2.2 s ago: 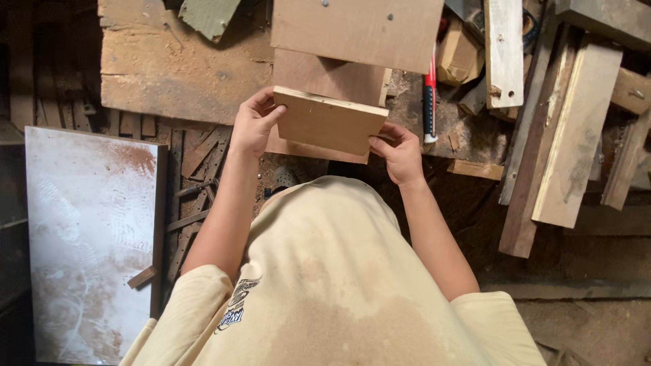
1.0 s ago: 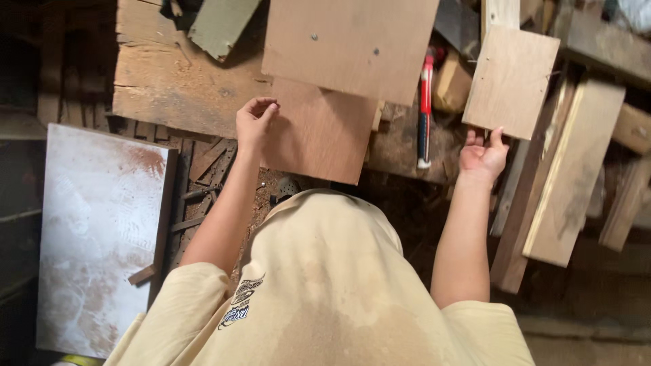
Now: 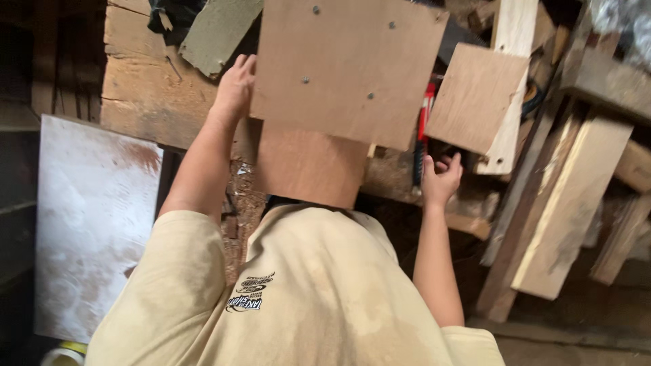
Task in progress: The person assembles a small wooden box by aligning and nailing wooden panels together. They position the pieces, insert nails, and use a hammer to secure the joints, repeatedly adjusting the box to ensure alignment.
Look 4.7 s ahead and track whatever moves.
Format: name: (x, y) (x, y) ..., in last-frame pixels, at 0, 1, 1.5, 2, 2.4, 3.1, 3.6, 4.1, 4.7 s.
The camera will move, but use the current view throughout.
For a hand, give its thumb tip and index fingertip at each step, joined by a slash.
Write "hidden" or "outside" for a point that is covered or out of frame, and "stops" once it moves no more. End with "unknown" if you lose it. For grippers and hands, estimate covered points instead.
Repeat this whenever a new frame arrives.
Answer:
wooden box with plywood end panels: (336, 102) (327, 89) (358, 76) (333, 59) (287, 67) (321, 74) (353, 88) (372, 108) (370, 110)
left hand: (261, 79)/(261, 63) (276, 136)/(275, 115) (284, 137)/(294, 102) (221, 116)/(217, 58) (200, 97)/(191, 41) (308, 96)/(313, 18) (422, 149)/(425, 134) (410, 178)/(399, 172) (293, 63)/(292, 74)
right hand: (428, 155)/(459, 148) (375, 99)/(350, 56) (423, 102)/(428, 81) (384, 118)/(389, 112) (356, 117)/(377, 100) (351, 118)/(351, 112) (378, 135)/(368, 128) (433, 159)/(407, 144) (433, 151)/(436, 137)

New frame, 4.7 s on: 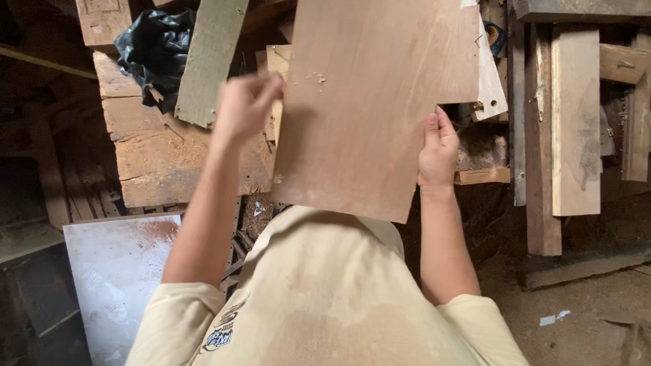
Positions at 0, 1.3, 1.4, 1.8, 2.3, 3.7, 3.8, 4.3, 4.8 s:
wooden box with plywood end panels: (361, 102) (398, 121) (400, 121) (404, 129) (391, 123) stops
left hand: (282, 83)/(283, 93) (310, 130)/(313, 111) (310, 122)/(310, 107) (338, 113)/(341, 107) (349, 145)/(349, 137) (395, 19)/(396, 25) (398, 26)/(410, 24) (405, 34)/(410, 25) (402, 35)/(407, 26)
right hand: (432, 115)/(428, 103) (481, 133)/(467, 126) (482, 133)/(469, 125) (481, 137)/(471, 129) (482, 135)/(470, 127) (459, 123)/(454, 116) (462, 121)/(455, 114) (464, 124)/(453, 115) (463, 127)/(453, 114)

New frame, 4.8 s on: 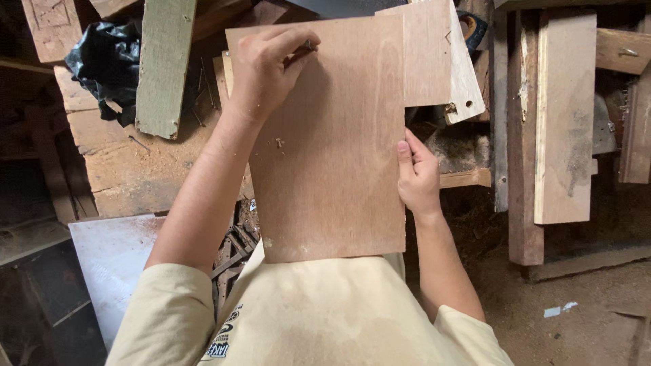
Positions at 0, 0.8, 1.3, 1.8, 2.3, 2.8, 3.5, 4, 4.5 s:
red claw hammer: hidden hidden (395, 137) (407, 152) (419, 167) (561, 133) (378, 101) (401, 101) (358, 105)
left hand: (312, 47)/(313, 39) (320, 40)/(319, 35) (302, 51)/(308, 36) (312, 53)/(315, 44) (317, 52)/(317, 47) (318, 50)/(317, 46) (318, 55)/(316, 53) (318, 53)/(316, 52) (313, 52)/(317, 46)
right hand: (399, 142)/(394, 124) (401, 136)/(392, 123) (427, 134)/(423, 127) (391, 125)/(401, 125) (427, 187)/(438, 171) (488, 178)/(500, 168) (394, 161)/(409, 116) (401, 154)/(430, 103) (383, 151)/(389, 105)

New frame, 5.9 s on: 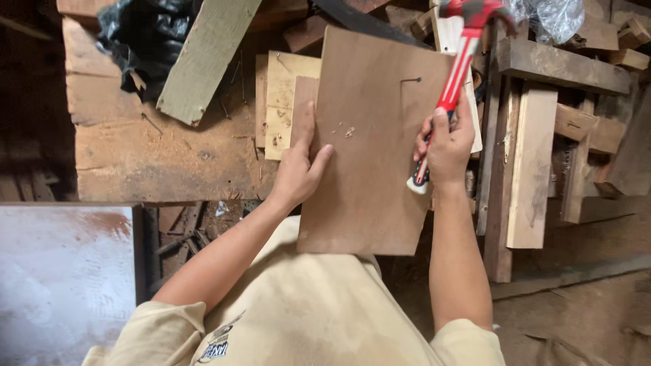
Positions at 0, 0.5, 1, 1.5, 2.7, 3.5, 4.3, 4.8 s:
wooden box with plywood end panels: (371, 142) (371, 150) (369, 152) (372, 149) (372, 139) (374, 140) (367, 147) (361, 151)
red claw hammer: (455, 81) (464, 108) (495, 102) (446, 118) (582, 109) (475, 112) (465, 116) (470, 113)
left hand: (328, 149)/(306, 101) (327, 144)/(306, 100) (326, 146)/(305, 103) (328, 145)/(306, 103) (328, 138)/(306, 96) (334, 138)/(311, 95) (395, 52)/(390, 47) (387, 52)/(382, 44)
right hand: (439, 107)/(458, 80) (460, 148)/(475, 108) (480, 152)/(506, 113) (446, 161)/(464, 122) (517, 151)/(566, 119) (438, 145)/(454, 138) (427, 149)/(447, 141) (463, 157)/(462, 151)

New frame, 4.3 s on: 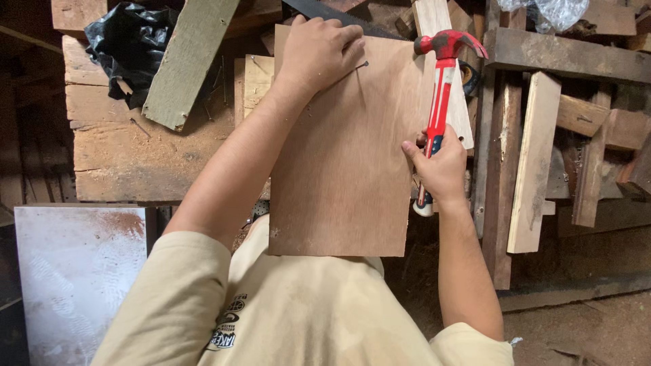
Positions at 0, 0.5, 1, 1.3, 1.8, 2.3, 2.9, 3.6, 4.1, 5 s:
wooden box with plywood end panels: (344, 144) (337, 146) (336, 136) (334, 143) (337, 142) (336, 141) (330, 135) (337, 144) (336, 140) (343, 138)
red claw hammer: (440, 107) (432, 104) (512, 107) (537, 134) (538, 163) (393, 123) (476, 76) (489, 121) (493, 90) (422, 100)
left hand: (359, 44)/(356, 39) (351, 44)/(347, 37) (351, 44)/(346, 39) (349, 44)/(345, 39) (350, 39)/(346, 33) (351, 38)/(346, 33) (342, 33)/(337, 28) (349, 39)/(344, 40) (345, 36)/(341, 35) (339, 29)/(338, 28)
right hand: (403, 144)/(425, 134) (425, 151)/(429, 145) (417, 157)/(424, 151) (461, 159)/(453, 160) (453, 163)/(465, 154) (393, 150)/(406, 149) (445, 148)/(437, 148) (389, 143)/(402, 144) (435, 125)/(428, 130) (406, 145)/(412, 137)

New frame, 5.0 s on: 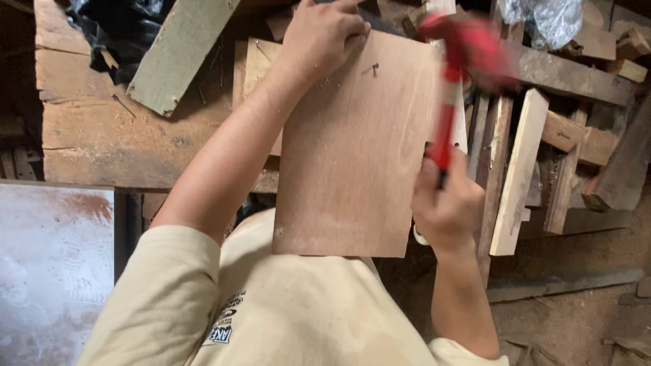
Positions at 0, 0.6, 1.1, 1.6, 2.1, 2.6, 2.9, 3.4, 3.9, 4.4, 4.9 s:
wooden box with plywood end panels: (354, 142) (353, 138) (352, 139) (352, 141) (354, 131) (353, 130) (361, 127) (363, 123) (371, 75) (354, 106) (349, 95)
red claw hammer: (448, 117) (526, 122) (506, 107) (477, 97) (447, 93) (497, 101) (463, 116) (433, 121) hidden hidden hidden
left hand: (363, 29)/(361, 28) (363, 27)/(360, 25) (363, 25)/(362, 22) (360, 19)/(364, 15) (361, 19)/(363, 14) (315, 17)/outside (308, 101)/(290, 85) (333, 137)/(308, 94) (321, 176)/(334, 160) (304, 145)/(305, 139) (302, 144)/(306, 137)
right hand: (427, 160)/(431, 152) (460, 162)/(456, 145) (469, 155)/(466, 139) (446, 137)/(446, 126) (433, 130)/(436, 127) (473, 133)/(473, 135) (447, 136)/(459, 134) (423, 127)/(440, 119) (496, 129)/(464, 101) (448, 135)/(424, 106) (425, 119)/(406, 95)

